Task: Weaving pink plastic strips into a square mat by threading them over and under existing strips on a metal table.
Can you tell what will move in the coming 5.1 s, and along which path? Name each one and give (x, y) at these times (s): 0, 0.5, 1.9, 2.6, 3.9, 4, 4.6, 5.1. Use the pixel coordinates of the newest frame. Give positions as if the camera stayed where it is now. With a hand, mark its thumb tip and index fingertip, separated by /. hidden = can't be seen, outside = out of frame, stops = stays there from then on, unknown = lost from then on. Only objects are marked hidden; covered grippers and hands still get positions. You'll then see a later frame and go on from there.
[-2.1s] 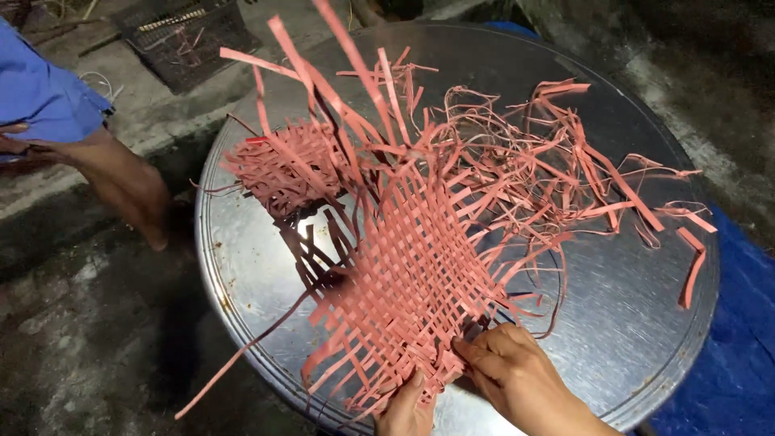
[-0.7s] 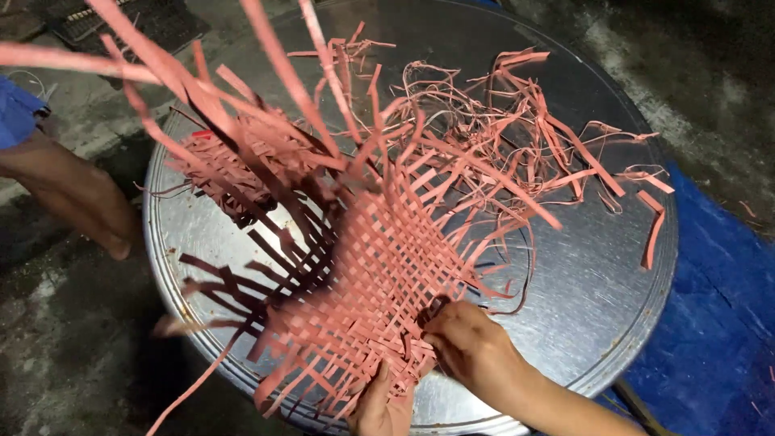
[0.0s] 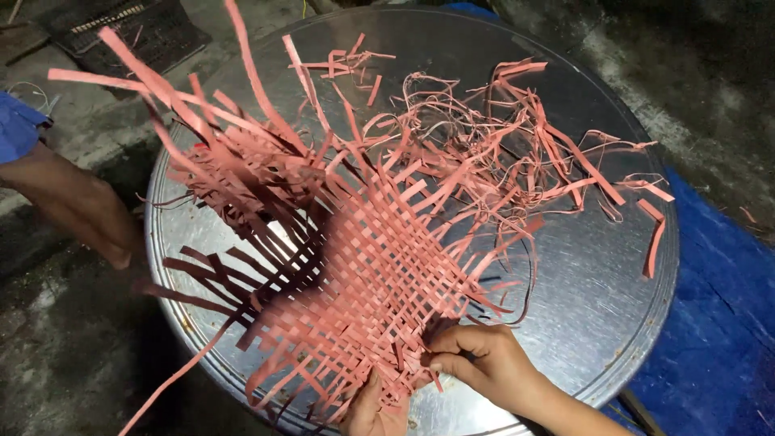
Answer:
large pink woven mat: (367, 291) (363, 286) (368, 284) (370, 272) (444, 255) (443, 255) (415, 259) (393, 273)
left hand: (376, 365)/(408, 362) (382, 366)/(418, 331) (378, 369)/(406, 345) (386, 352)/(392, 322) (24, 434)/(66, 418) (21, 412)/(62, 397) (215, 352)/(240, 337) (398, 337)/(416, 328)
right hand: (430, 363)/(431, 357) (452, 369)/(451, 341) (449, 341)/(449, 351) (466, 320)/(465, 332) (530, 289)/(516, 268) (529, 286)/(515, 270) (480, 286)/(485, 288) (457, 289)/(455, 301)

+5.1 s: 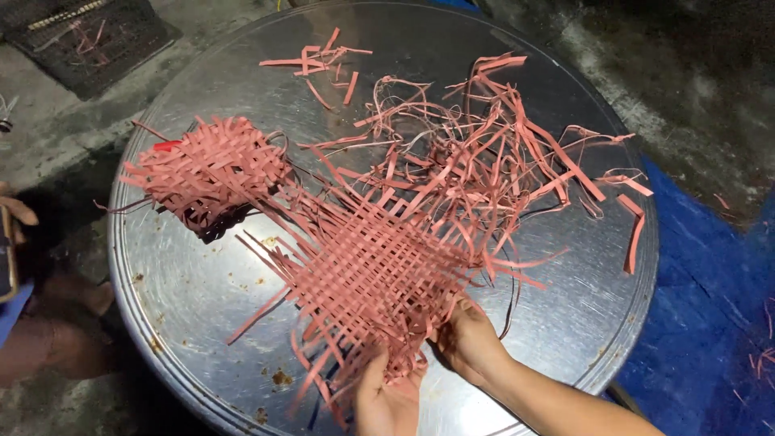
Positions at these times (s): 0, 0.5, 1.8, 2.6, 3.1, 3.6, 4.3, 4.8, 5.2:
large pink woven mat: (375, 279) (374, 279) (350, 279) (360, 287) (363, 285) (369, 324) stops
left hand: (381, 345)/(401, 335) (390, 357)/(409, 346) (358, 376)/(351, 391) (385, 369)/(384, 380) unknown
right hand: (441, 293)/(439, 306) (439, 295)/(434, 291) (440, 362)/(444, 360) (429, 345)/(424, 354) (428, 322)/(446, 350) (438, 326)/(431, 321) (437, 320)/(442, 328) (454, 332)/(433, 329) (465, 336)/(435, 336)

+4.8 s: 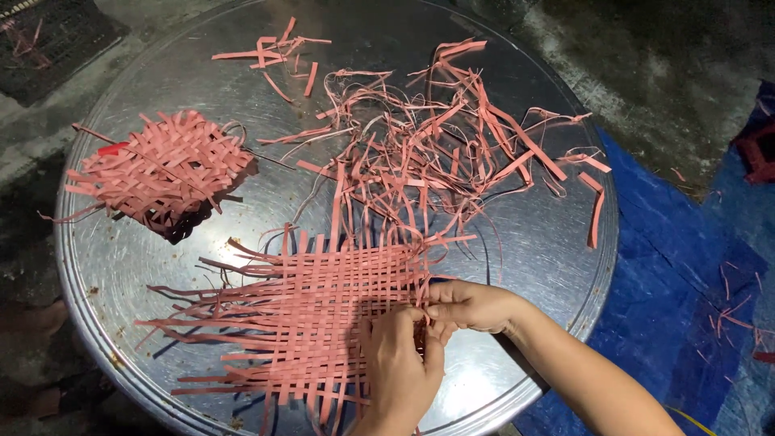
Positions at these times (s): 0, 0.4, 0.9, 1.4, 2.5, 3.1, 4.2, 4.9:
left hand: (428, 331)/(422, 324) (436, 330)/(427, 314) (422, 322)/(419, 317) (420, 324)/(417, 320) (424, 331)/(434, 322) (441, 340)/(427, 316) stops
right hand: (429, 316)/(409, 316) (441, 319)/(412, 322) (419, 307)/(403, 302) (434, 324)/(433, 311) (439, 309)/(433, 311) (415, 294)/(420, 305) (419, 306)/(415, 304) (441, 318)/(438, 315)

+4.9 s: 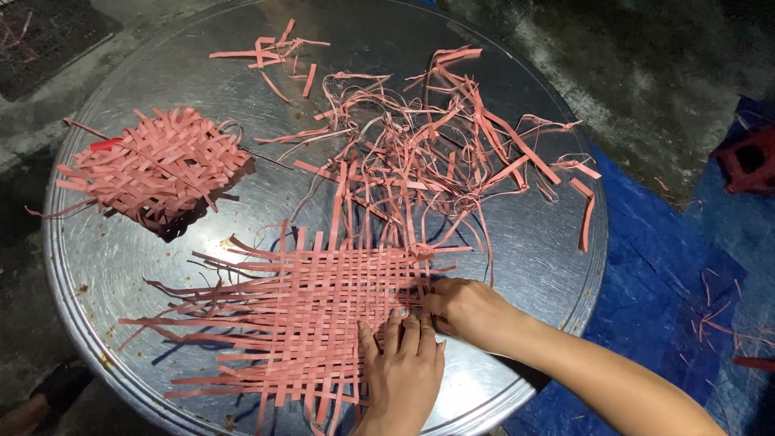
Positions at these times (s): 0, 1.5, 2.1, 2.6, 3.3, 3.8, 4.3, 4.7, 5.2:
right hand: (437, 319)/(435, 315) (428, 303)/(426, 299) (436, 310)/(431, 307) (448, 310)/(436, 315) (423, 312)/(437, 306) (429, 303)/(443, 294) (426, 301)/(445, 292) (451, 284)/(461, 287) (452, 282)/(452, 284)

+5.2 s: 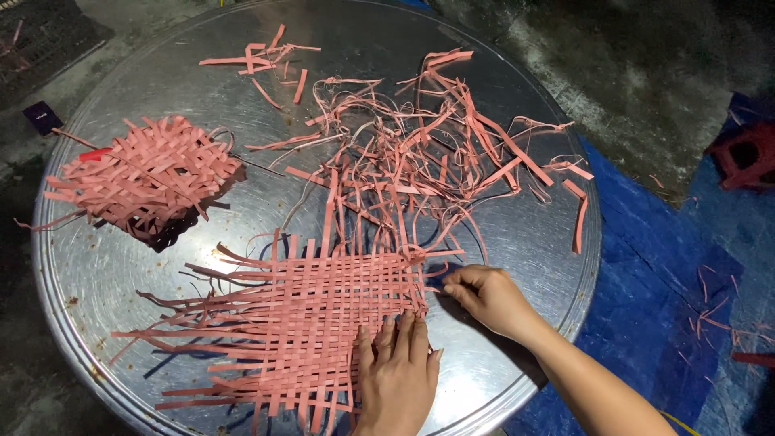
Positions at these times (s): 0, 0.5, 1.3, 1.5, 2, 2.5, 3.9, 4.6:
left hand: (441, 351)/(421, 323) (430, 329)/(417, 297) (434, 331)/(423, 300) stops
right hand: (446, 286)/(446, 288) (439, 278)/(433, 281) (414, 274)/(421, 277) (409, 275)/(420, 278) (400, 272)/(419, 269) (421, 281)/(408, 275) (408, 287)/(399, 276) (417, 277)/(420, 273)

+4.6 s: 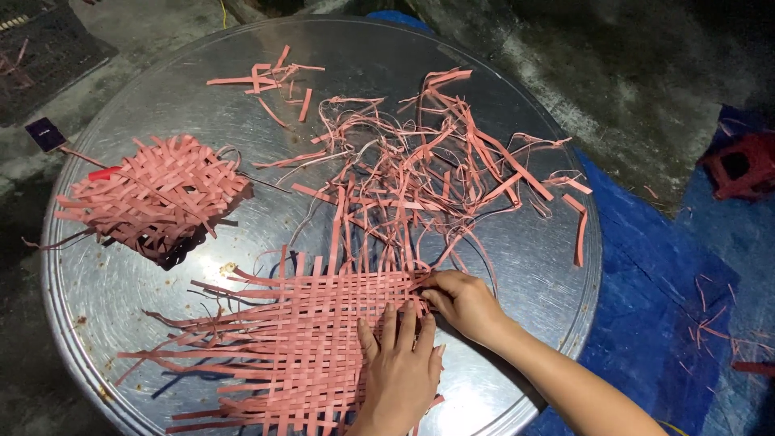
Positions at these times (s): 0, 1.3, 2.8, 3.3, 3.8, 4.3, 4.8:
left hand: (443, 348)/(431, 319) (398, 295)/(399, 294) (395, 295)/(396, 296) (393, 299)/(395, 303) (389, 299)/(389, 304) (394, 297)/(397, 300) (401, 299)/(398, 293)
right hand: (422, 293)/(425, 289) (427, 289)/(418, 288) (435, 290)/(430, 295) (429, 295)/(435, 301) (425, 292)/(431, 298) stops

